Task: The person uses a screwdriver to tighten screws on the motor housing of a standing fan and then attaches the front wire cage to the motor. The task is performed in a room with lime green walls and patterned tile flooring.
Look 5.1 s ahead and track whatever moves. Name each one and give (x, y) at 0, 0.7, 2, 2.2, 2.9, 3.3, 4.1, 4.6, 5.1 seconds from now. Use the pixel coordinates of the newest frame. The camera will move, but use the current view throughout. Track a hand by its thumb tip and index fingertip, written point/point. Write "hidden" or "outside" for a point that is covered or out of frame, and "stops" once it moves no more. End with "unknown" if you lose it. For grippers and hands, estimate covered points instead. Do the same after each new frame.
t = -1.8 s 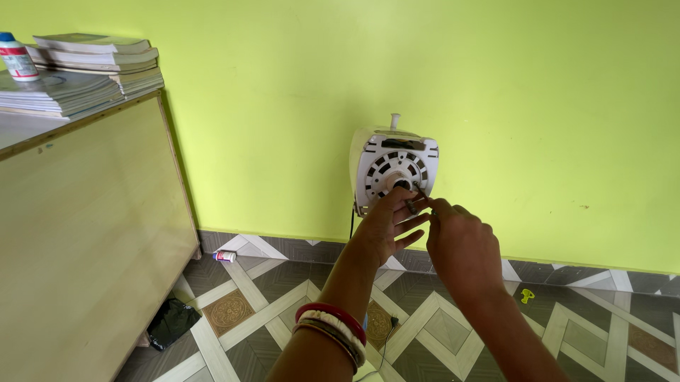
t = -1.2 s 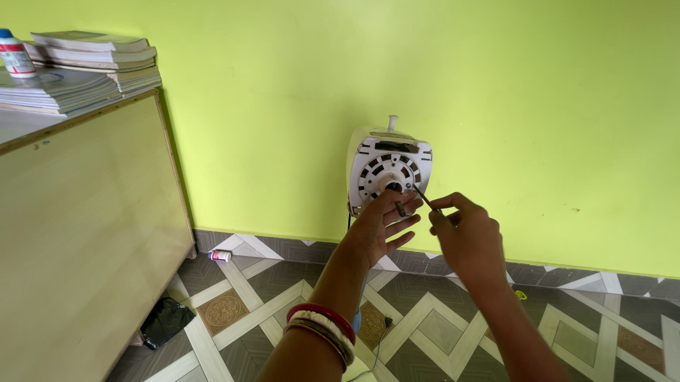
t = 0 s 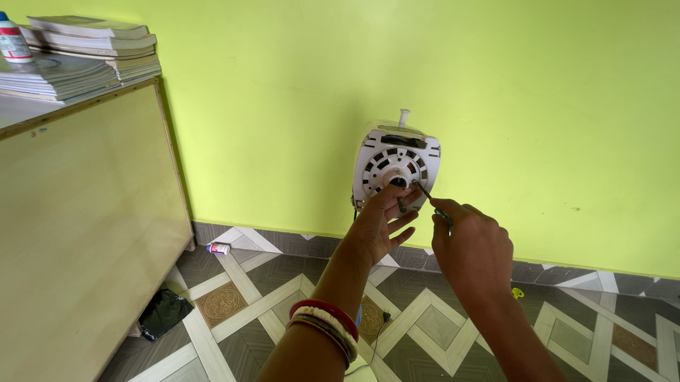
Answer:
green-handled screwdriver: (438, 210) (433, 208) (440, 210) (440, 208) (436, 203) (430, 199) (433, 208) (438, 204) (431, 207)

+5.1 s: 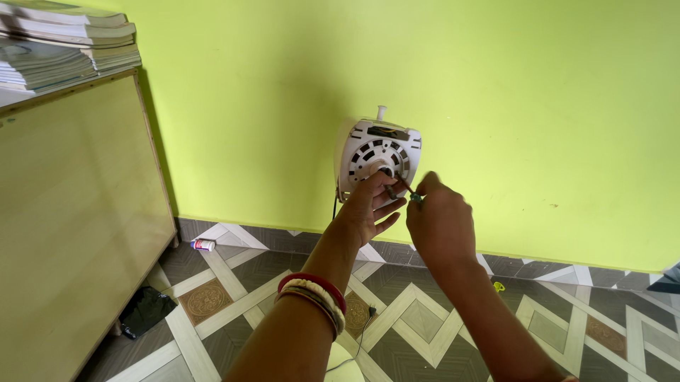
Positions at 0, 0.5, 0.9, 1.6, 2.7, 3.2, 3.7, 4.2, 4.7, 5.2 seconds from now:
right hand: (412, 202)/(421, 195) (427, 189)/(417, 194) (415, 207)/(424, 204) (422, 199)/(426, 191) (418, 199)/(425, 191) (424, 191)/(421, 199) (425, 192)/(421, 202) (419, 188)/(424, 199) (418, 193)/(426, 195) (419, 204)/(428, 191)

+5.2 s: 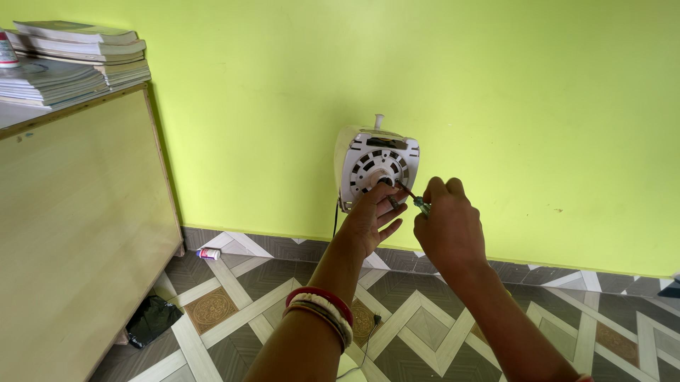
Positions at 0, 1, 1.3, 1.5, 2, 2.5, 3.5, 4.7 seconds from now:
green-handled screwdriver: (419, 203) (427, 204) (423, 205) (420, 205) (408, 209) (419, 196) (427, 235) (428, 147)
left hand: (394, 190)/(396, 190) (394, 191)/(393, 189) (393, 191)/(392, 190) (394, 192)/(394, 192) (394, 192)/(398, 193) (400, 192)/(404, 197) (394, 200)/(400, 204) (372, 187)/(382, 198)
right hand: (424, 215)/(432, 201) (429, 215)/(432, 202) (424, 214)/(427, 207) (419, 211)/(423, 205) (406, 198)/(409, 199) (425, 210)/(431, 200) (435, 220)/(426, 230) (420, 158)/(429, 150)

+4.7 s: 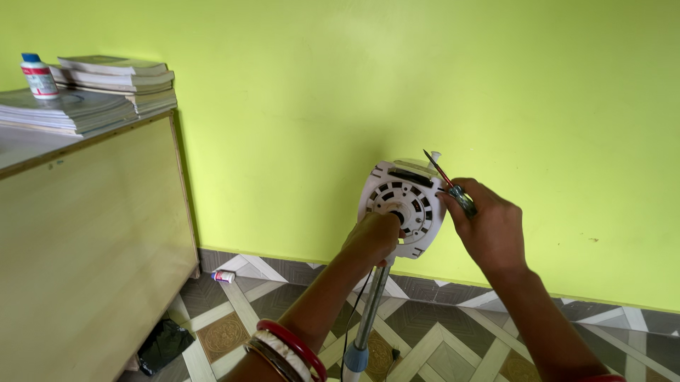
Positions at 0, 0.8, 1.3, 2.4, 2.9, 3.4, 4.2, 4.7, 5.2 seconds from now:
green-handled screwdriver: (452, 187) (452, 187) (425, 197) (424, 164) (413, 168) (423, 161) (436, 166) (428, 161) (428, 163)
left hand: (390, 226)/(401, 236) (393, 228)/(401, 240) (394, 225)/(401, 238) (350, 246)/(351, 232) (372, 235)/(368, 233) (383, 235)/(362, 225) (372, 231)/(363, 224) (404, 229)/(371, 224) (374, 233)/(368, 224)
right hand: (442, 198)/(452, 189) (444, 198)/(450, 182) (446, 205)/(453, 190) (421, 171)/(432, 170) (413, 172)/(424, 171) (414, 166)/(428, 175) (430, 168)/(437, 177) (428, 168)/(432, 173) (424, 166)/(434, 176)

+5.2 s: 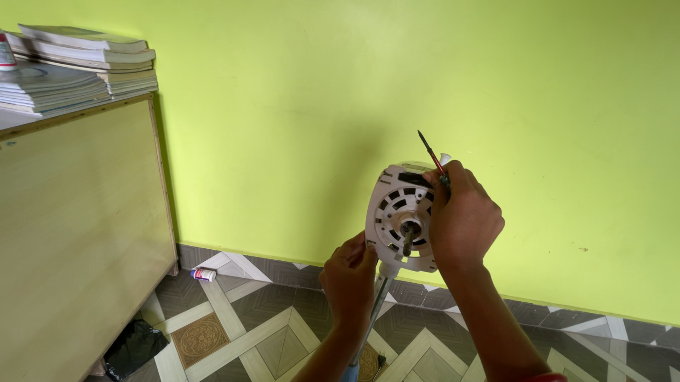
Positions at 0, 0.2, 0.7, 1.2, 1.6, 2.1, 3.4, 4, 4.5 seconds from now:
green-handled screwdriver: (439, 168) (438, 167) (432, 170) (401, 303) (389, 299) (382, 294) (457, 239) (456, 251) (467, 253)
standing fan with white motor housing: (406, 216) (407, 217) (403, 217) (420, 215) (425, 218) (424, 216) (401, 203) (407, 209) (386, 215)
left hand: (372, 244)/(364, 232) (375, 248)/(369, 237) (372, 241)/(368, 238) (364, 243)/(370, 235) (359, 241)/(370, 235) (373, 246)/(363, 235) (385, 225)/(374, 211) (386, 148)/(350, 156) (399, 255)/(361, 161)
right hand: (433, 171)/(444, 183) (432, 170)/(444, 179) (431, 176)/(437, 179) (396, 274)/(391, 270) (398, 256)/(387, 259) (379, 255)/(382, 252) (443, 224)/(436, 218) (446, 230)/(440, 226) (442, 249)/(436, 250)

